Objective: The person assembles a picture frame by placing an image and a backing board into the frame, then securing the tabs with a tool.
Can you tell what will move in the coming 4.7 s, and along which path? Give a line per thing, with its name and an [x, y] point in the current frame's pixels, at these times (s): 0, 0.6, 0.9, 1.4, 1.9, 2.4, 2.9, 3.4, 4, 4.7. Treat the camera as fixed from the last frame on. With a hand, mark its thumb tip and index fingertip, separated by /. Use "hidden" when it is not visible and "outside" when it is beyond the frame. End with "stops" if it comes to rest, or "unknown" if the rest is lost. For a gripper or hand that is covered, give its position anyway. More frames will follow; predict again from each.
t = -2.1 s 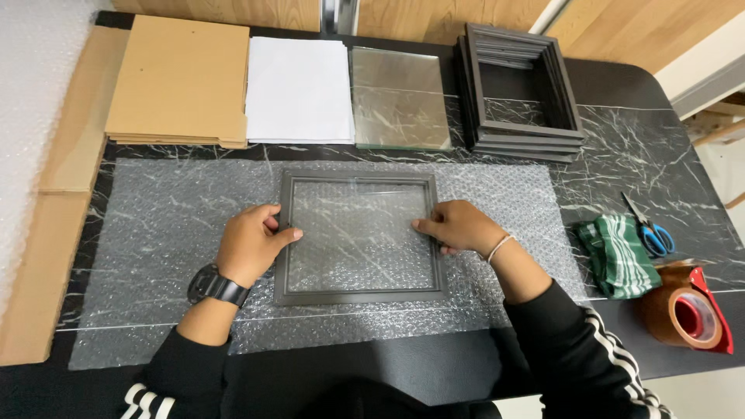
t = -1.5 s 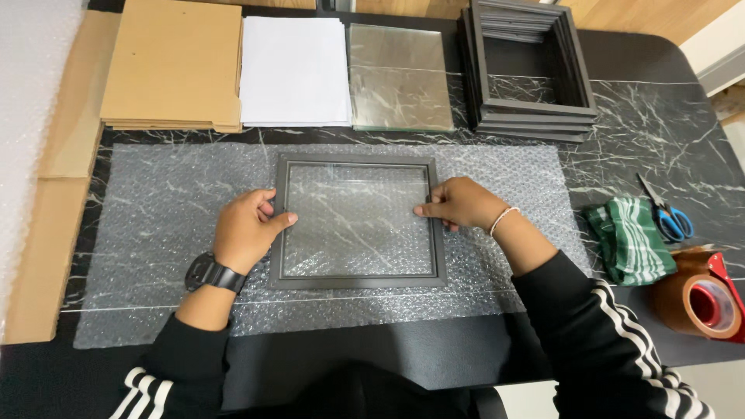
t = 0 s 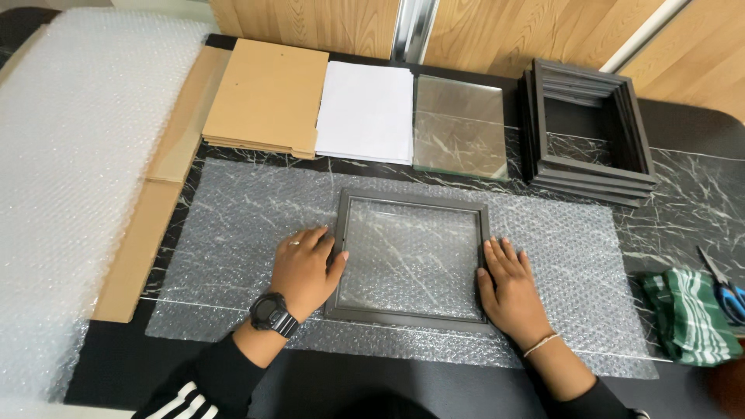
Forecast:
printed robot picture with white back: [365, 112] [365, 112] [367, 109] [366, 104] [402, 121] [453, 172] [424, 226] [412, 243] [420, 254] [422, 255]
left hand: [345, 254]/[332, 239] [343, 163]/[350, 139] [341, 164]/[348, 150] [339, 146]/[340, 150] [392, 162]/[395, 165] [360, 137]/[386, 153] [360, 214]/[361, 198] [350, 256]/[346, 244] [331, 248]/[353, 217] [340, 225]/[353, 227]
right hand: [480, 271]/[483, 244] [396, 166]/[395, 140] [384, 160]/[380, 151] [390, 147]/[388, 138] [413, 133]/[406, 153] [464, 215]/[452, 195] [473, 263]/[457, 253] [497, 257]/[488, 248] [494, 252]/[492, 240] [497, 254]/[495, 243]

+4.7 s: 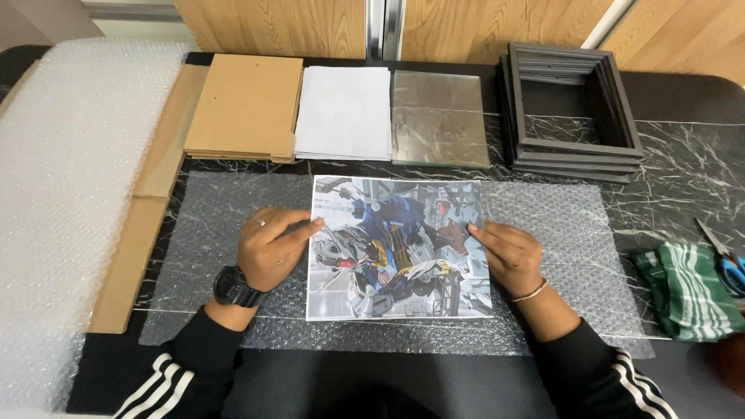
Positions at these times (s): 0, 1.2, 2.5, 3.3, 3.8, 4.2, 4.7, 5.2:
left hand: [309, 222]/[321, 224] [317, 231]/[312, 224] [363, 259]/[354, 224] [445, 284]/[453, 252] [453, 287]/[465, 255] [452, 286]/[464, 267] [428, 225]/[432, 213] [389, 155]/[380, 161]
right hand: [474, 240]/[470, 228] [475, 253]/[482, 264] [466, 261]/[467, 228] [466, 268]/[460, 239] [475, 265]/[468, 229] [475, 262]/[468, 228] [433, 252]/[433, 236] outside/[239, 403]

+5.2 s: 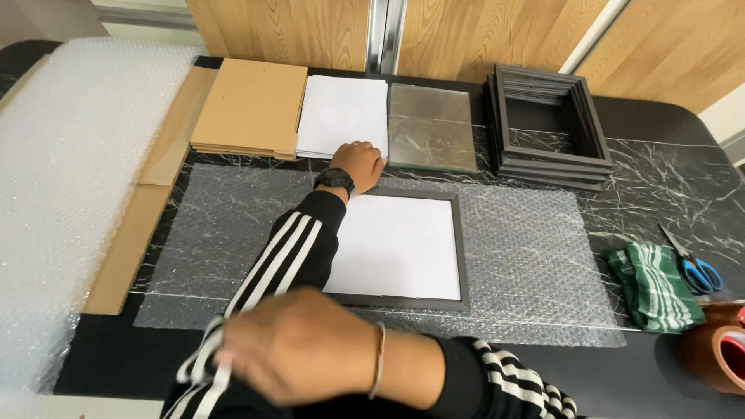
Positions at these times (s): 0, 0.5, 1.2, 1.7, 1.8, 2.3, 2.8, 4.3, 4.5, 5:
left hand: [384, 159]/[374, 165] [313, 101]/[323, 100] [334, 205]/[339, 202] [332, 228]/[327, 227] [331, 225]/[325, 224] [325, 233]/[322, 226] [323, 233]/[323, 219] [213, 131]/[186, 134] [216, 137]/[195, 141] [206, 135]/[189, 135]
right hand: [223, 366]/[247, 358] [306, 349]/[314, 334] [391, 245]/[388, 228] [397, 234]/[396, 225] [394, 229]/[393, 219] [392, 233]/[388, 221] [453, 243]/[456, 241] [440, 249]/[464, 252] [440, 249]/[465, 252] [442, 242]/[463, 252]

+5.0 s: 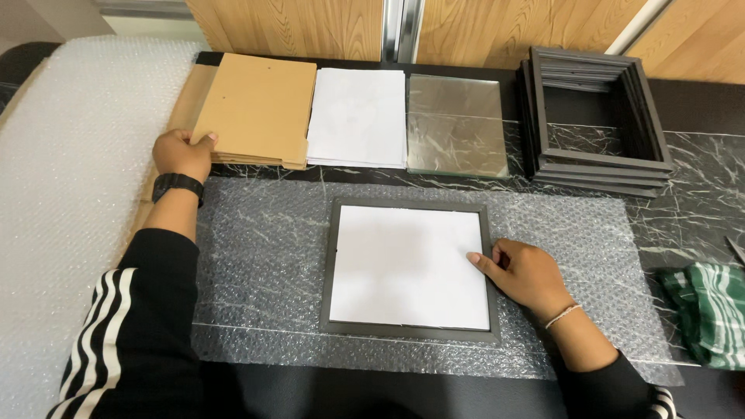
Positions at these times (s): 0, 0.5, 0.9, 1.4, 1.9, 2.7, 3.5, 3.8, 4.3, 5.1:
brown backing board with stand: [255, 105] [246, 99] [238, 89] [284, 79] [432, 124] [370, 164] [418, 215] [415, 201] [388, 254] [387, 284]
left hand: [214, 140]/[197, 141] [187, 121]/[175, 123] [181, 125]/[173, 126] [215, 138]/[208, 143] [331, 159]/[320, 153] [406, 231]/[404, 208] [371, 184]/[376, 175] [348, 174]/[323, 137] [358, 186]/[362, 166] [339, 207]/[340, 209]
right hand: [472, 260]/[496, 270] [472, 258]/[495, 267] [475, 256]/[495, 265] [481, 223]/[492, 218] [540, 192]/[474, 180] [429, 253]/[412, 230] [466, 207]/[456, 194] [466, 204]/[459, 189] [428, 239]/[421, 224] [424, 245]/[409, 242]

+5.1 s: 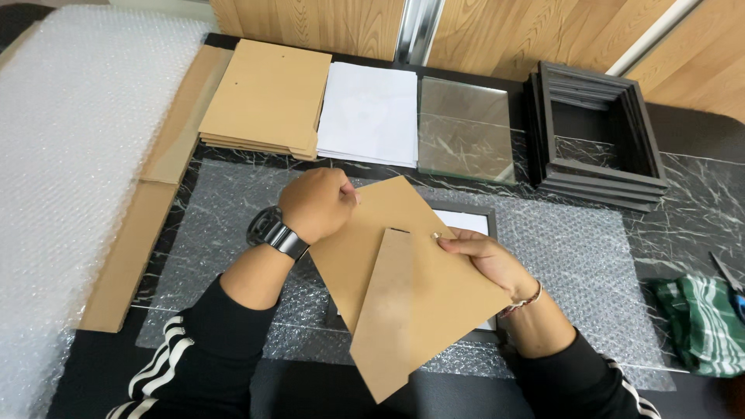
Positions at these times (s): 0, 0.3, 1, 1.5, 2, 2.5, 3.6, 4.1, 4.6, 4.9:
brown backing board with stand: [402, 277] [404, 281] [427, 243] [423, 270] [437, 207] [468, 240] [449, 246] [434, 254] [432, 265] [425, 264]
left hand: [353, 198]/[352, 200] [350, 204]/[353, 205] [427, 288]/[423, 251] [435, 241]/[426, 230] [413, 215]/[408, 182] [386, 187]/[386, 169] [358, 239]/[357, 241] [348, 230]/[344, 216] [336, 231]/[334, 215] [339, 234]/[336, 218]
right hand: [438, 241]/[421, 237] [441, 243]/[422, 238] [458, 233]/[435, 231] [450, 244]/[432, 241] [479, 205]/[467, 185] [511, 226]/[495, 204] [514, 258]/[511, 236] [500, 269]/[507, 237] [490, 282]/[505, 240] [484, 282]/[499, 242]

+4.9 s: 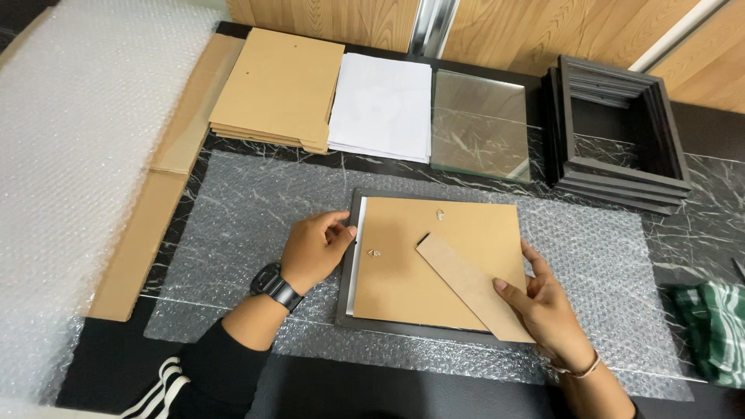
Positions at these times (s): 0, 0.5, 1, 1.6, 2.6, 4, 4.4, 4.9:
left hand: [353, 230]/[350, 214] [355, 234]/[352, 219] [367, 244]/[353, 221] [366, 246]/[350, 220] [353, 243]/[352, 217] [376, 254]/[355, 213] [372, 254]/[351, 215] [367, 252]/[342, 217]
right hand: [500, 284]/[517, 243] [489, 285]/[511, 247] [483, 284]/[517, 243] [477, 288]/[494, 254] [482, 282]/[506, 253] [722, 301]/outside [635, 292]/[665, 277] outside

